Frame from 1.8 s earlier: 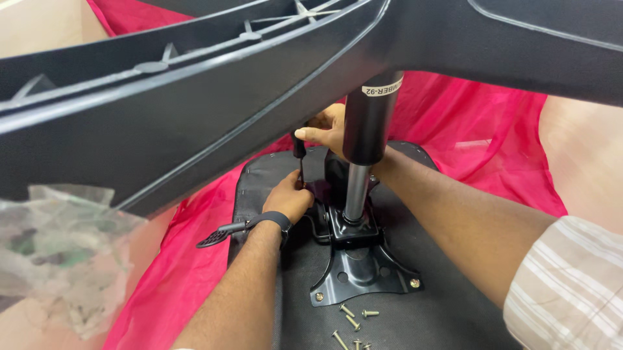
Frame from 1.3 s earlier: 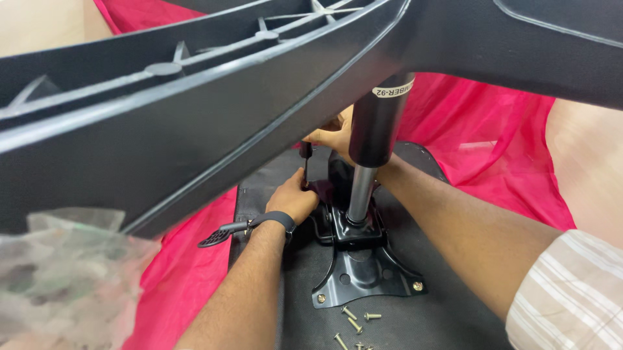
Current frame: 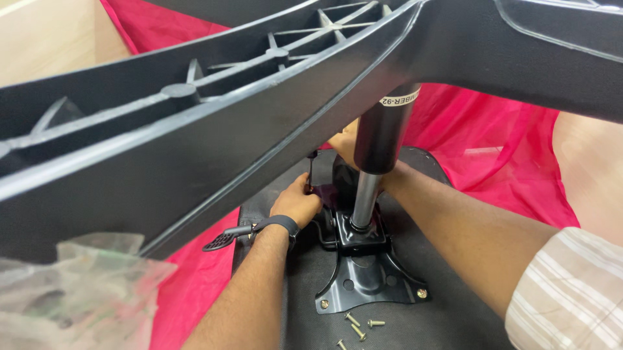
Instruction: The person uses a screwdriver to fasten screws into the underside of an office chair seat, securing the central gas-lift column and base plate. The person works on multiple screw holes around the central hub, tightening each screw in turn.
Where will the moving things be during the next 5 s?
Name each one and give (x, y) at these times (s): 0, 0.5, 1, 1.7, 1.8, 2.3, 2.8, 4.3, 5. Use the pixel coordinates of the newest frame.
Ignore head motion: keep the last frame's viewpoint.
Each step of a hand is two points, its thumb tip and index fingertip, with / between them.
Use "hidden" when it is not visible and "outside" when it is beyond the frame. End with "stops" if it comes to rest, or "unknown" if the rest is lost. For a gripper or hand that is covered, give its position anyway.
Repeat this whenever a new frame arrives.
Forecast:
black-handled screwdriver: (311, 155) (313, 154) (317, 153) (318, 154) (320, 153) (318, 155) (319, 149) (324, 142) (321, 144)
left hand: (316, 204)/(304, 172) (317, 205)/(305, 171) (319, 206)/(304, 172) (319, 205)/(304, 169) (316, 199)/(306, 169) (316, 200)/(304, 169) (320, 204)/(308, 167) (326, 212)/(315, 207) (323, 219)/(315, 197)
right hand: (322, 128)/(318, 130) (320, 132)/(318, 133) (319, 131)/(317, 133) (319, 134)/(319, 135) (319, 134)/(318, 135) (319, 132)/(318, 134) (316, 134)/(313, 122) (319, 124)/(324, 83) (312, 132)/(321, 119)

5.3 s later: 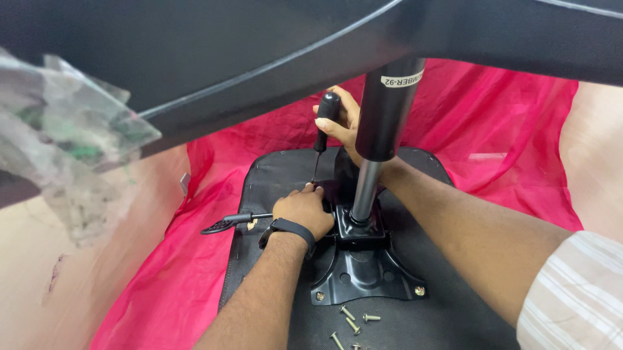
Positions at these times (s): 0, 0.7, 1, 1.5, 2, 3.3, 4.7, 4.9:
right hand: (318, 123)/(324, 99) (318, 127)/(331, 87) (319, 118)/(324, 106) (321, 115)/(329, 87) (319, 117)/(324, 91) (316, 130)/(328, 92) (314, 127)/(327, 92) (307, 132)/(317, 101)

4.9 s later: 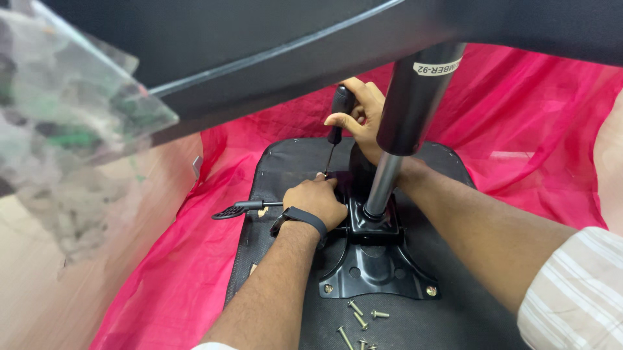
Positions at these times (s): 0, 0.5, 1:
right hand: (323, 118)/(336, 86) (333, 114)/(339, 70) (336, 105)/(339, 74)

